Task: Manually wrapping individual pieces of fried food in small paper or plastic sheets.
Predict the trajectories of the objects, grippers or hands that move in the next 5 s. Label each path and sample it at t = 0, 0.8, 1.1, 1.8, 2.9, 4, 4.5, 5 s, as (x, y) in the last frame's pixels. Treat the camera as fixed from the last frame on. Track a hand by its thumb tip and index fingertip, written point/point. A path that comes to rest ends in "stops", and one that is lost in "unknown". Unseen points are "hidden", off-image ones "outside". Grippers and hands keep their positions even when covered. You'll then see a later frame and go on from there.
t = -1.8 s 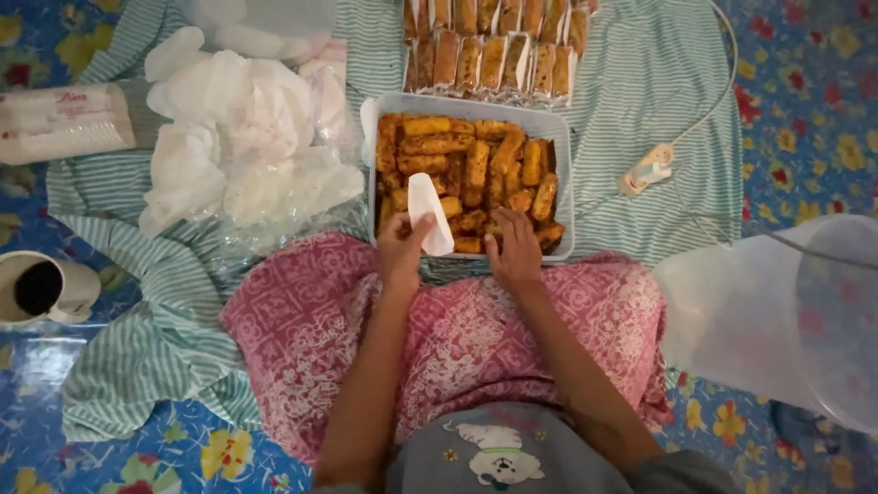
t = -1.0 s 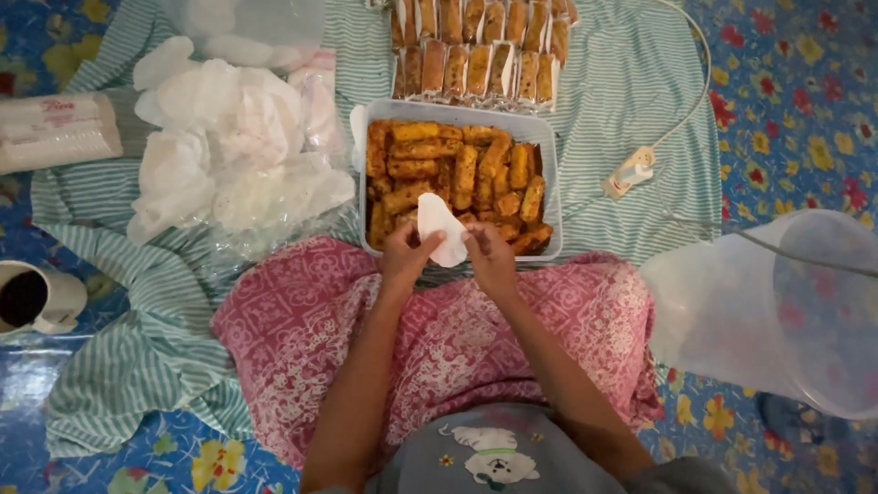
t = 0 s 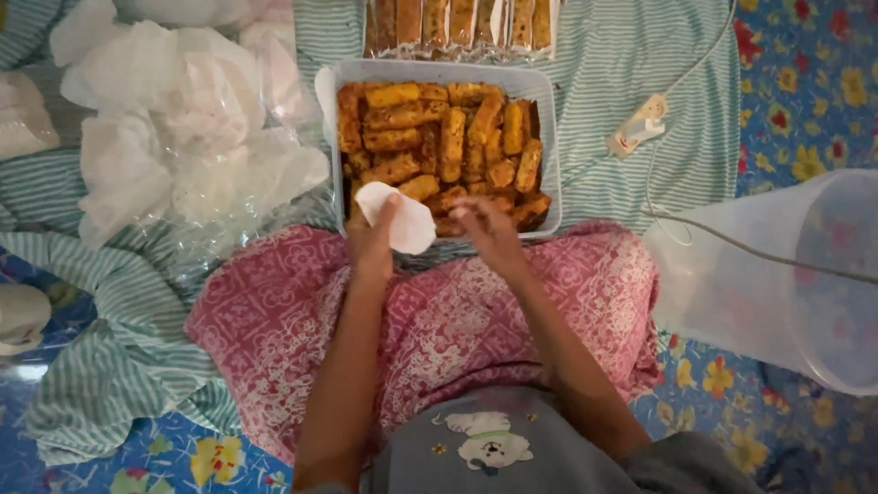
white paper liner: (398, 217) (347, 209) stops
left hand: (395, 199)/(390, 201) (334, 192)/(338, 192) (333, 192)/(336, 192) (345, 199)/(334, 190) (348, 198)/(338, 187) stops
right hand: (458, 212)/(454, 202) (459, 225)/(461, 213) (454, 229)/(453, 219) (425, 227)/(409, 237) (409, 237)/(414, 234) (424, 242)/(405, 227) (421, 230)/(403, 220) (451, 229)/(454, 225)

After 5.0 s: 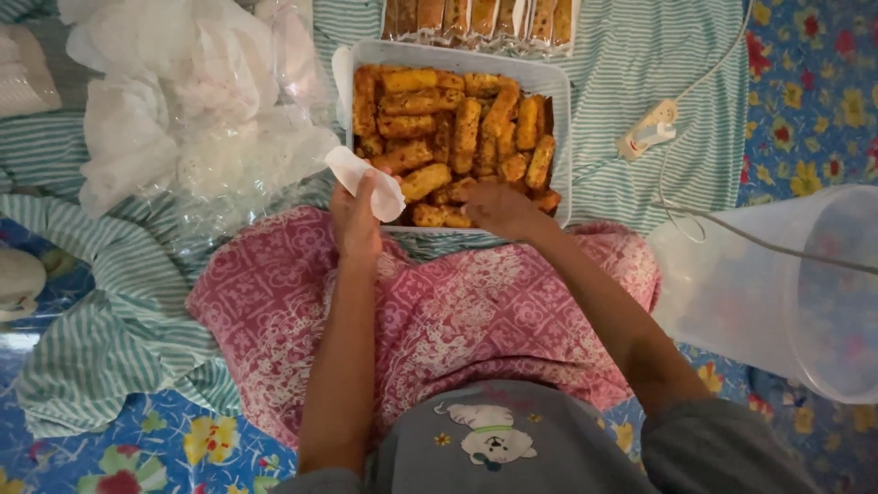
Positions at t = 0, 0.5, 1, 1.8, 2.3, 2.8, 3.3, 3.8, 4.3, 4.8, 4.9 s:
white paper liner: (366, 182) (364, 184) (363, 185) (373, 180) (376, 181) (374, 181) (376, 181) (384, 177) (401, 177) stops
fried food piece: (540, 161) (540, 161) (543, 161) (546, 160) (543, 168) (543, 174) (542, 166) (527, 147) (438, 197) (431, 196) (427, 194)
left hand: (368, 172)/(362, 160) (366, 173)/(354, 160) (365, 173)/(357, 162) (377, 170)/(371, 160) (378, 171)/(373, 162) (378, 173)/(371, 161) (378, 172)/(372, 160) (393, 172)/(377, 161) (412, 187)/(401, 161) (395, 176)/(424, 208) (392, 179)/(419, 203)
right hand: (467, 209)/(469, 205) (476, 192)/(466, 178) (509, 145)/(502, 139) (561, 159)/(555, 145) (563, 160)/(544, 150) (552, 160)/(544, 153) (555, 166)/(559, 146) (543, 155)/(542, 143) (449, 204)/(441, 196) (438, 202)/(439, 198) (435, 200)/(436, 199)

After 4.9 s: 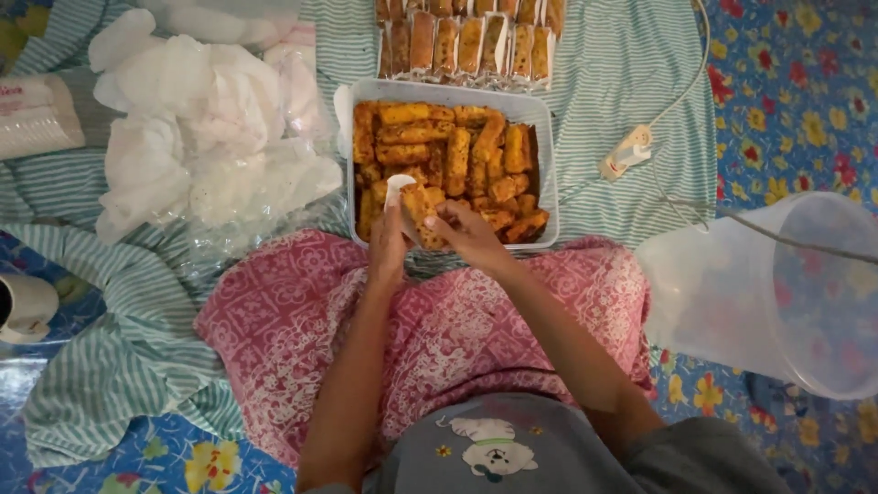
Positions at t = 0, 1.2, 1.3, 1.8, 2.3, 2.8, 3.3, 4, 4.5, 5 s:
white paper liner: (402, 200) (400, 202) (399, 201) (398, 197) (409, 215) (413, 220) (422, 218) (429, 204) (437, 198) (432, 194)
fried food piece: (423, 214) (416, 208) (415, 208) (412, 203) (414, 217) (415, 226) (424, 222) (428, 208) (436, 202) (429, 198)
left hand: (390, 202)/(417, 224) (388, 206)/(394, 197) (388, 204)/(398, 196) (385, 205)/(400, 197) (394, 205)/(412, 200) (398, 204)/(409, 197) (410, 204)/(413, 210) (437, 220)/(418, 200) (438, 216)/(426, 181) (428, 215)/(413, 184)
right hand: (431, 219)/(431, 219) (415, 233)/(427, 203) (415, 228)/(427, 201) (410, 224)/(427, 194) (434, 222)/(435, 210) (433, 229)/(432, 220) (427, 226)/(428, 220) (443, 212)/(443, 200) (447, 203)/(441, 202) (456, 206)/(442, 203)

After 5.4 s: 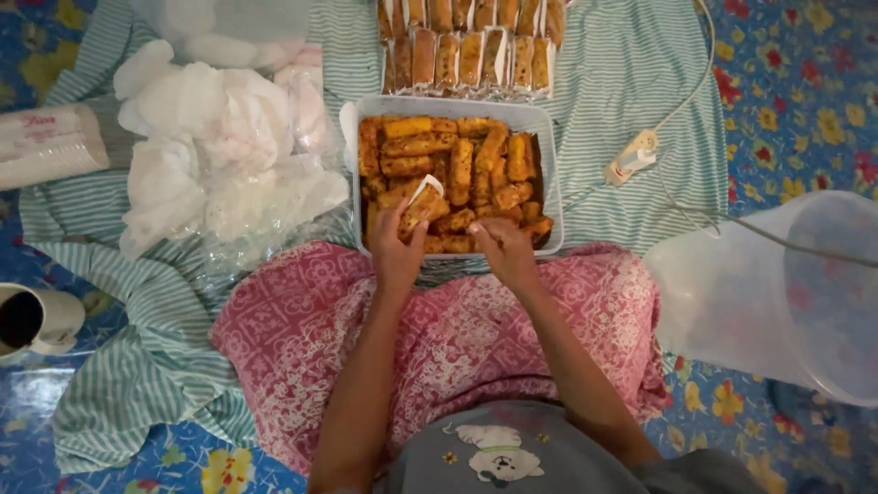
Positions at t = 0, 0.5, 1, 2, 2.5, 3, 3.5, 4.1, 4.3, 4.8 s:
white paper liner: (423, 203) (426, 204) (394, 193) (411, 170) (409, 171) stops
fried food piece: (423, 207) (425, 209) (392, 197) (410, 173) stops
left hand: (425, 223)/(408, 198) (426, 222)/(409, 196) (401, 212)/(380, 191) (414, 185)/(397, 172) (422, 192)/(394, 167) (465, 195)/(451, 200) (308, 194)/(289, 180) (272, 216)/(260, 209) (245, 208)/(205, 196) (269, 202)/(247, 201)
right hand: (470, 230)/(476, 246) (475, 246)/(484, 220) stops

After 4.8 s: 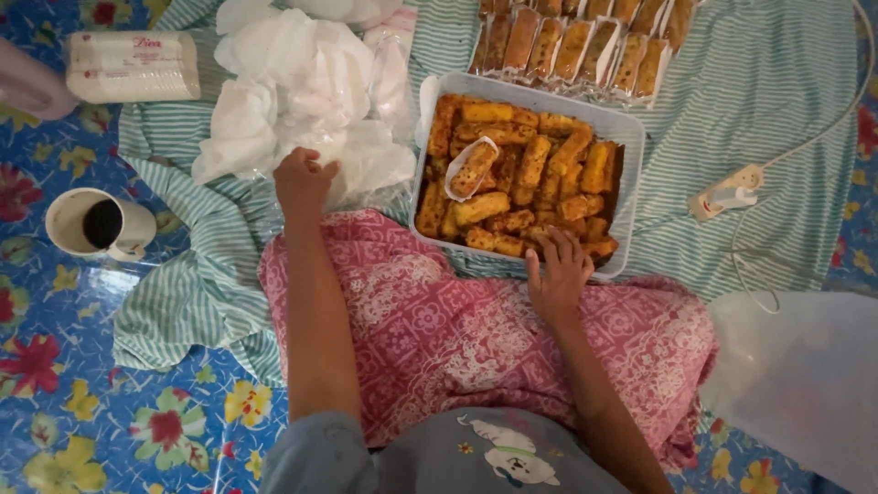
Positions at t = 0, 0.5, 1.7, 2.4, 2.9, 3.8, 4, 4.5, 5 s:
small clear plastic bag: hidden hidden (308, 148) (402, 209) (490, 227) (519, 229) (540, 241) (527, 265) (522, 264)
left hand: (337, 166)/(318, 161) (349, 170)/(342, 168) (309, 165)/(312, 163) (380, 177)/(376, 174) (465, 259)/(467, 235) (478, 255)/(469, 241) (486, 291)/(484, 215) (527, 253)/(524, 238) (513, 227)/(515, 239)
right hand: (528, 249)/(537, 237) (529, 251)/(535, 236) (526, 253)/(534, 239) (479, 238)/(486, 206) (521, 215)/(520, 209) (566, 219)/(564, 218) (585, 218)/(584, 219) (535, 242)/(535, 234) (535, 243)/(536, 229)

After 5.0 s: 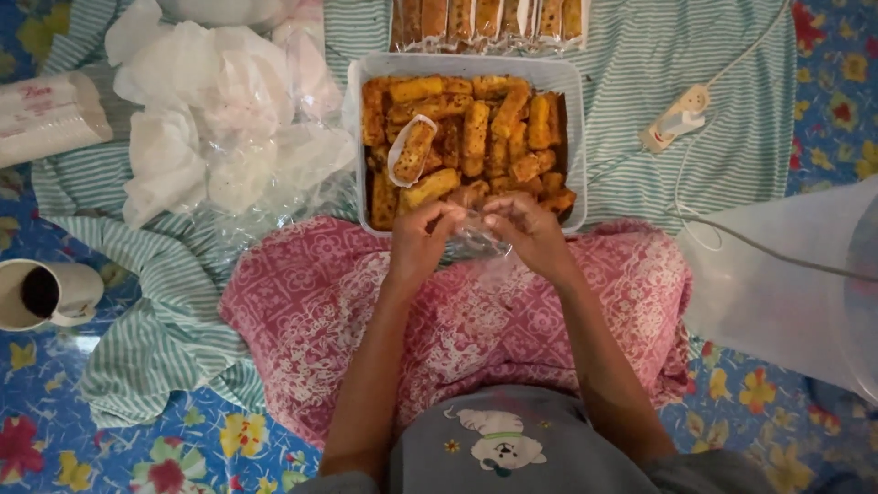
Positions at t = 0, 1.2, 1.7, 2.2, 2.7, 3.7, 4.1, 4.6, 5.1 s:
small clear plastic bag: (480, 244) (482, 256) (476, 249) (471, 242) (473, 245) (492, 204) (501, 200) (514, 205) (523, 207)
left hand: (462, 210)/(466, 221) (472, 222)/(466, 239) (473, 235)/(469, 230) (450, 218)/(454, 218) (455, 238)/(466, 228) (450, 218)/(455, 204) (460, 230)/(465, 213) (486, 249)/(472, 194) (500, 242)/(492, 205)
right hand: (490, 220)/(489, 204) (493, 218)/(484, 209) (484, 231)/(476, 215) (491, 231)/(477, 230) (484, 233)/(473, 229) (475, 242)/(479, 233) (516, 206)/(528, 210) (521, 196)/(511, 169) (538, 182)/(519, 167)

